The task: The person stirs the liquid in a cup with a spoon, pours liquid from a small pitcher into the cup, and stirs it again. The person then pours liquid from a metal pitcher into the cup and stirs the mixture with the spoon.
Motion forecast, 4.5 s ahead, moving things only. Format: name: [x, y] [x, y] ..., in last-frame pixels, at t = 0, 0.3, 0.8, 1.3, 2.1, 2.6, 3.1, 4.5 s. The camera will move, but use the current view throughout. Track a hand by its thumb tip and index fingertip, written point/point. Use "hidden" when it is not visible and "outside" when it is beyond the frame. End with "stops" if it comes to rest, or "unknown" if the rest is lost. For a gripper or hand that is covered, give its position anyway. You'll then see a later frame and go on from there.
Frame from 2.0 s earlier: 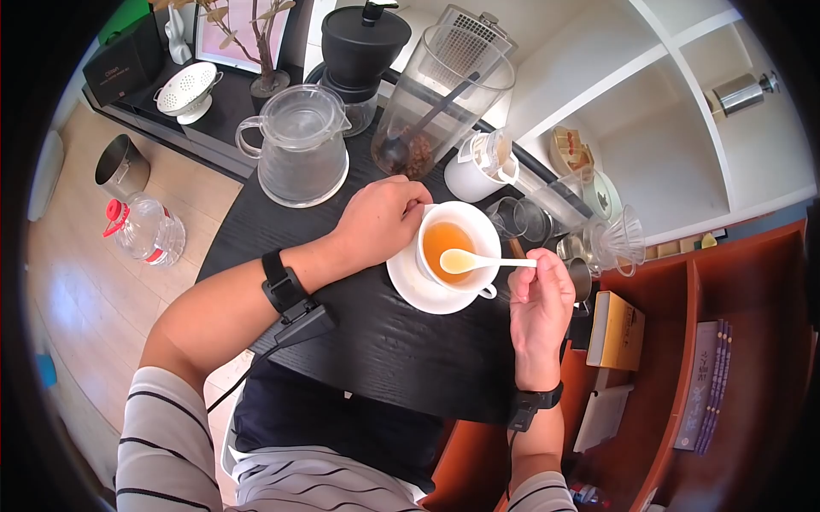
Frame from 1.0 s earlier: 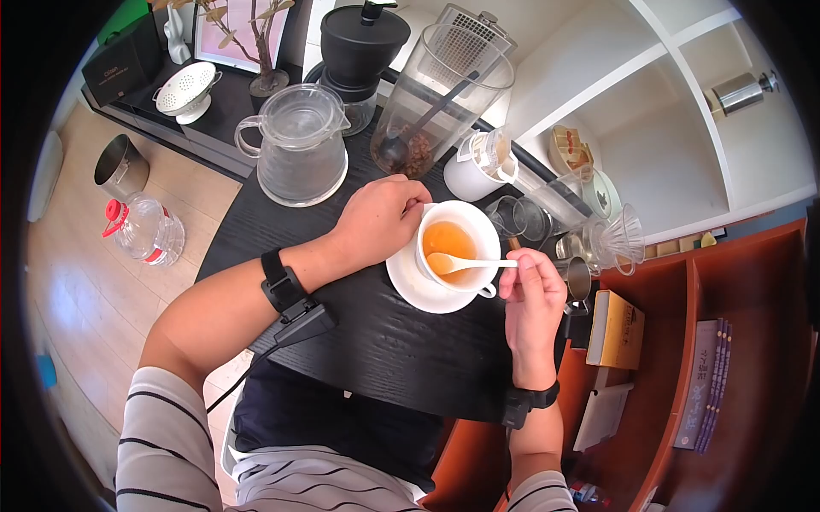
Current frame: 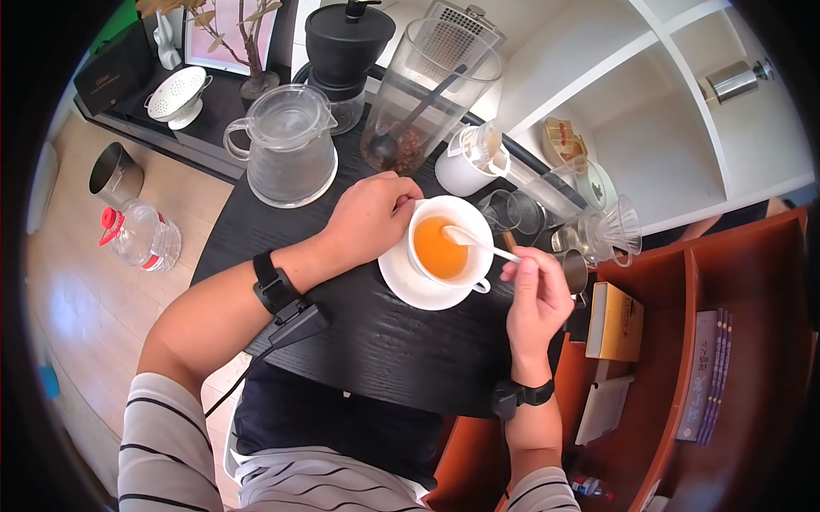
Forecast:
white ceramic spoon: [478, 244] [461, 263] [463, 239] [520, 285] [465, 303] [469, 309] stops
right hand: [518, 259]/[515, 248] [525, 251]/[505, 248] [507, 259]/[501, 247] [559, 327]/[557, 314] [482, 337]/[489, 325] [580, 314]/[591, 300] [581, 300]/[590, 288] [484, 282]/[473, 286]

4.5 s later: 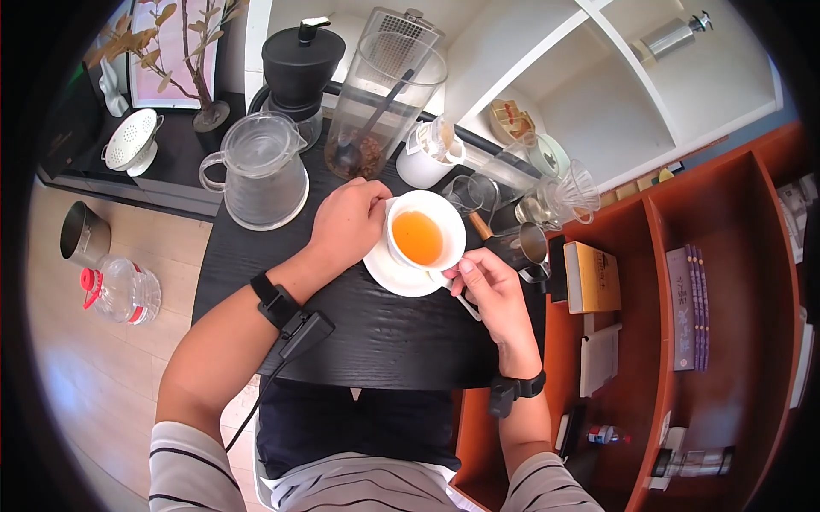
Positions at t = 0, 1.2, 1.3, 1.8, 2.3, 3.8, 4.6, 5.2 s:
white ceramic cup: [424, 232] [516, 242] [535, 248] [581, 255] [579, 256] [574, 245] [567, 236] [567, 234]
right hand: [463, 261]/[453, 266] [558, 278]/[540, 289] [578, 284]/[560, 296] [612, 284]/[600, 294] [610, 277]/[597, 285] [603, 260]/[596, 274] [592, 259]/[595, 261] [588, 262]/[593, 261]

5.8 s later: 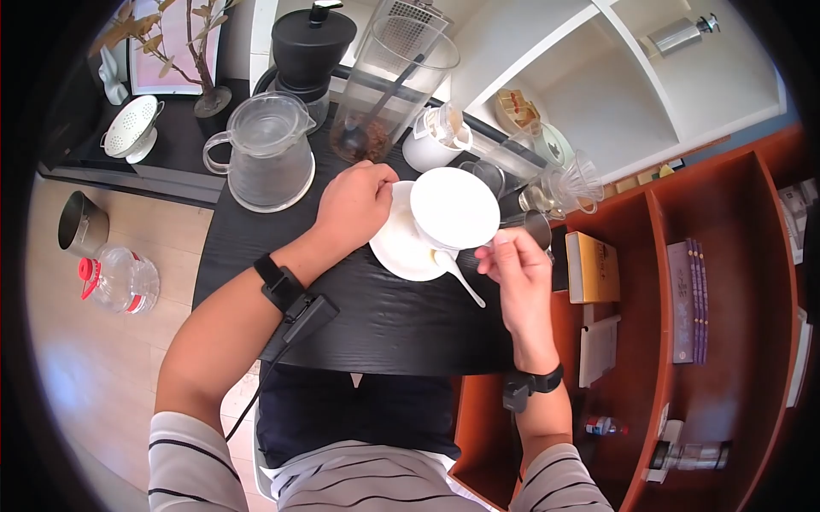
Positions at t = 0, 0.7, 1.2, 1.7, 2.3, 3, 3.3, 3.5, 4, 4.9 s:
white ceramic cup: [454, 210] [434, 218] [430, 217] [427, 217] [429, 222] stops
right hand: [501, 234]/[486, 242] [473, 234]/[465, 248] [476, 233]/[466, 245] [476, 235]/[472, 231] [479, 242]/[479, 236] [486, 243]/[482, 240] [518, 236]/[506, 231] [535, 182]/[529, 175] [405, 42]/[393, 38] [406, 63]/[406, 58]

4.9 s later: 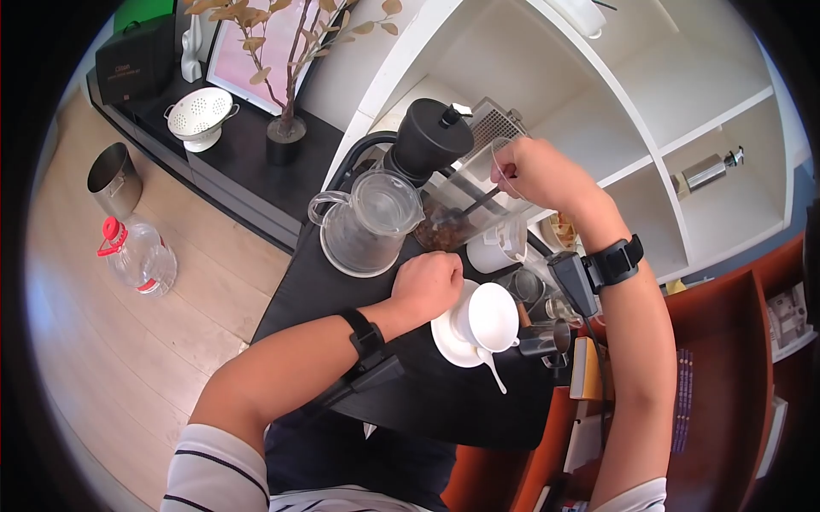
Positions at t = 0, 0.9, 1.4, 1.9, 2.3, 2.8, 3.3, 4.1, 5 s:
long black coffee scoop: [477, 205] [468, 204] [470, 211] [466, 203] [484, 192] [513, 190] [526, 192] [569, 196] [575, 191]
right hand: [502, 183]/[503, 177] [500, 185]/[495, 186] [496, 187]/[492, 188] [490, 179]/[486, 184] [524, 158]/[518, 161] [571, 176]/[560, 177] [591, 198]/[578, 195] [613, 249]/[604, 237] [616, 247]/[617, 231]

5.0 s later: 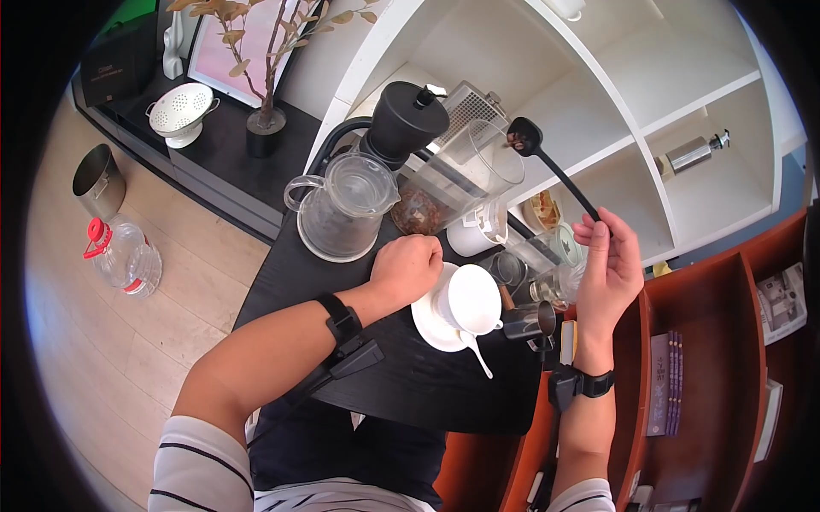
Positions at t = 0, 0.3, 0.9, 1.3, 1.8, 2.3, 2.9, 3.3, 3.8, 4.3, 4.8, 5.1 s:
long black coffee scoop: [555, 170] [520, 168] [475, 181] [458, 186] stops
right hand: [597, 224]/[598, 208] [573, 210]/[572, 194] [506, 159]/[507, 151] [558, 190]/[556, 184] [532, 305]/[526, 311] [511, 317]/[512, 323] [498, 325]/[507, 322] [494, 327]/[505, 320] [496, 331]/[508, 321] [502, 334]/[516, 323] [571, 333]/[573, 329] [563, 338]/[565, 335]

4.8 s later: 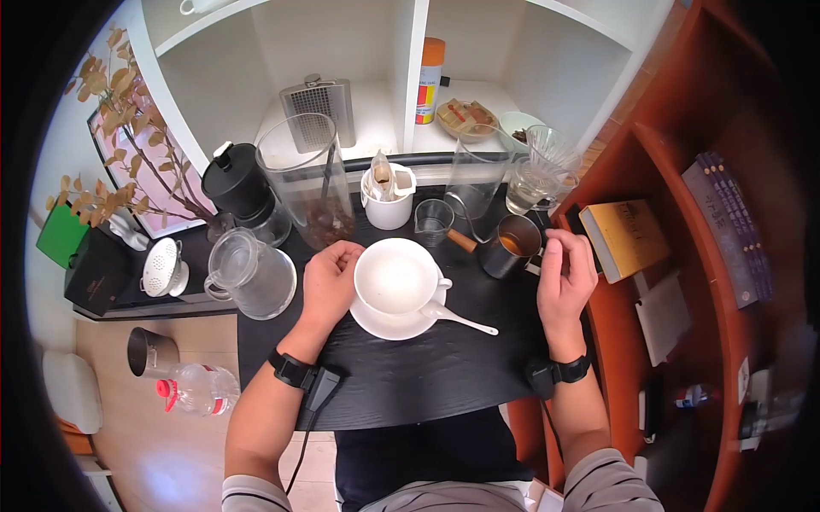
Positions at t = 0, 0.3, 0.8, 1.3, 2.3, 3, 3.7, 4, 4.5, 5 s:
metal gooseneck pitcher: [510, 247] [510, 247] [510, 247] [510, 247] [510, 247] [510, 247] [510, 247] [518, 242] [528, 258] [553, 272]
small glass cup with wooden handle: [433, 221] [433, 221] [433, 221] [433, 221] [440, 229] [450, 239] stops
right hand: [547, 240]/[548, 234] [554, 247]/[558, 241] [549, 249]/[544, 261] [555, 248]/[550, 258] [467, 259]/[467, 242] [565, 237]/[556, 245] [552, 241]/[551, 248] [554, 237]/[552, 239] [569, 241]/[574, 241] [600, 247]/[607, 245]

